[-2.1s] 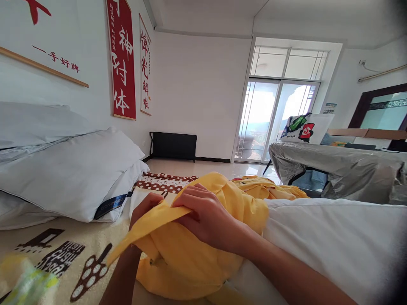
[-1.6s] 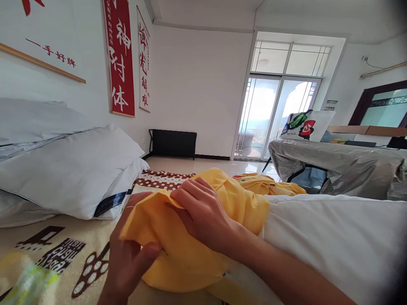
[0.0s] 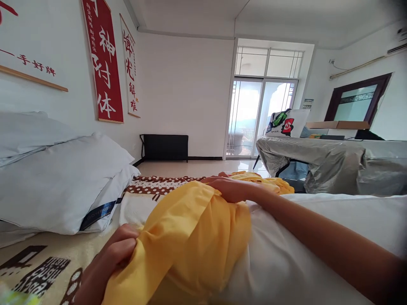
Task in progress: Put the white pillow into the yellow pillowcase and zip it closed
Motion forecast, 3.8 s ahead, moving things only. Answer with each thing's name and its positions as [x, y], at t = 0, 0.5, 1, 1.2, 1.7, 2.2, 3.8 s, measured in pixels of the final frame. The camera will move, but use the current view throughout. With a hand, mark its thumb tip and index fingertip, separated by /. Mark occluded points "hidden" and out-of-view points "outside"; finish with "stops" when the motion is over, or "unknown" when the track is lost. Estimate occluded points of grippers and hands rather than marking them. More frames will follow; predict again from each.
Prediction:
yellow pillowcase: [188, 237] [181, 233] [181, 229] [198, 230] [184, 171] [176, 242] [191, 239]
white pillow: [299, 258] [297, 251] [303, 259] [326, 279] [359, 248] [355, 299] [313, 264]
left hand: [139, 252]/[143, 251] [134, 215]/[124, 214] unknown
right hand: [215, 199]/[203, 196] [226, 184]/[228, 190] [279, 196]/[286, 201] [302, 205]/[300, 206] [332, 144]/[349, 163] [287, 174]/[291, 167] [240, 268]/[235, 258]

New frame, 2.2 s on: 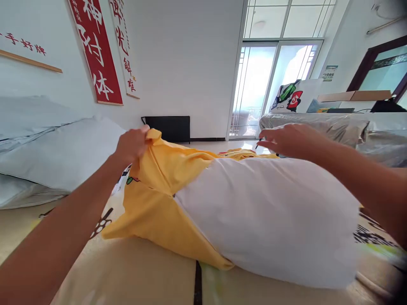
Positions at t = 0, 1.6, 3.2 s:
yellow pillowcase: [162, 195] [174, 193] [164, 208]
white pillow: [267, 216] [258, 205] [226, 202]
left hand: [148, 140]/[146, 137] [213, 200]/[219, 203] [212, 247]/[201, 258]
right hand: [254, 141]/[264, 137] [210, 213]/[209, 207] [175, 206]/[177, 211]

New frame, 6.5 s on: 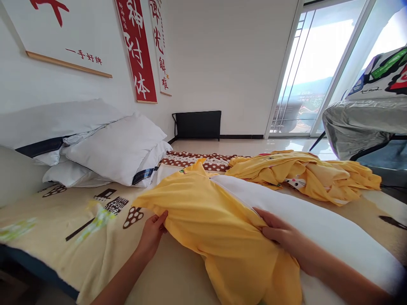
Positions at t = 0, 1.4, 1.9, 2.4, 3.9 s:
yellow pillowcase: [216, 230] [202, 222] [204, 233] [207, 229] [187, 234]
left hand: [169, 212]/[168, 220] [231, 260]/[228, 274] [234, 276]/[226, 291] [149, 255]/[153, 250] [151, 219]/[148, 220]
right hand: [257, 233]/[239, 211] [236, 219]/[231, 205] [250, 271]/[227, 250] [250, 233]/[233, 232] [226, 280]/[215, 284]

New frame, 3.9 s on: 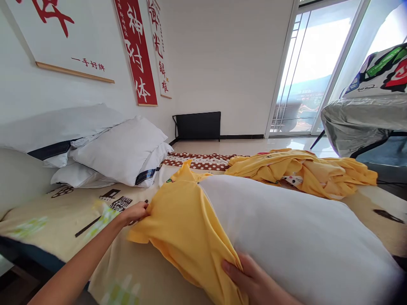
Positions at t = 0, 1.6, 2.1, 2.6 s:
yellow pillowcase: [188, 227] [213, 241] [213, 233] hidden
left hand: [155, 215]/[151, 216] [147, 229]/[147, 236] [144, 236]/[133, 245] unknown

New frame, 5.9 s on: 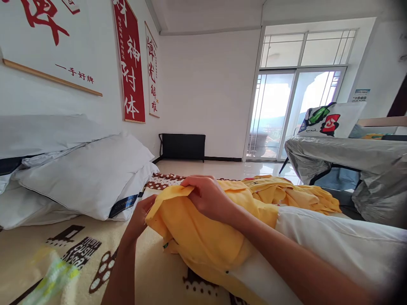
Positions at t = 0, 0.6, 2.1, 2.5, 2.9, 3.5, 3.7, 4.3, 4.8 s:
yellow pillowcase: [207, 236] [206, 231] [211, 251] [223, 229] [222, 234] [216, 249] [217, 249] [222, 230] [209, 231]
left hand: [163, 212]/[161, 205] [166, 209]/[166, 202] [160, 210]/[157, 198] [161, 203]/[154, 197] [158, 202]/[154, 198] [157, 210]/[154, 207] [148, 208]/[149, 207] [153, 204]/[154, 203] [171, 211]/[172, 200]
right hand: [188, 191]/[180, 193] [193, 186]/[184, 186] [182, 202]/[178, 207] [166, 205]/[170, 210] [171, 200]/[174, 207] [168, 212]/[160, 193] [164, 217]/[166, 207] [168, 216]/[166, 215] [182, 185]/[180, 184]

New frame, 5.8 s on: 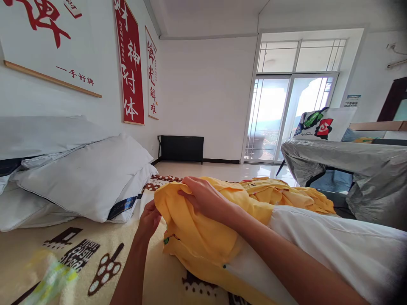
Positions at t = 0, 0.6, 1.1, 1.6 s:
yellow pillowcase: [209, 233] [208, 220] [209, 219] [204, 228]
white pillow: [318, 247] [318, 245] [312, 256] [308, 266]
left hand: [163, 206]/[165, 201] [182, 203]/[184, 197] [174, 202]/[177, 196] [171, 214]/[171, 201]
right hand: [180, 192]/[187, 196] [194, 171]/[202, 176] [195, 172]/[200, 176] [172, 183]/[181, 187]

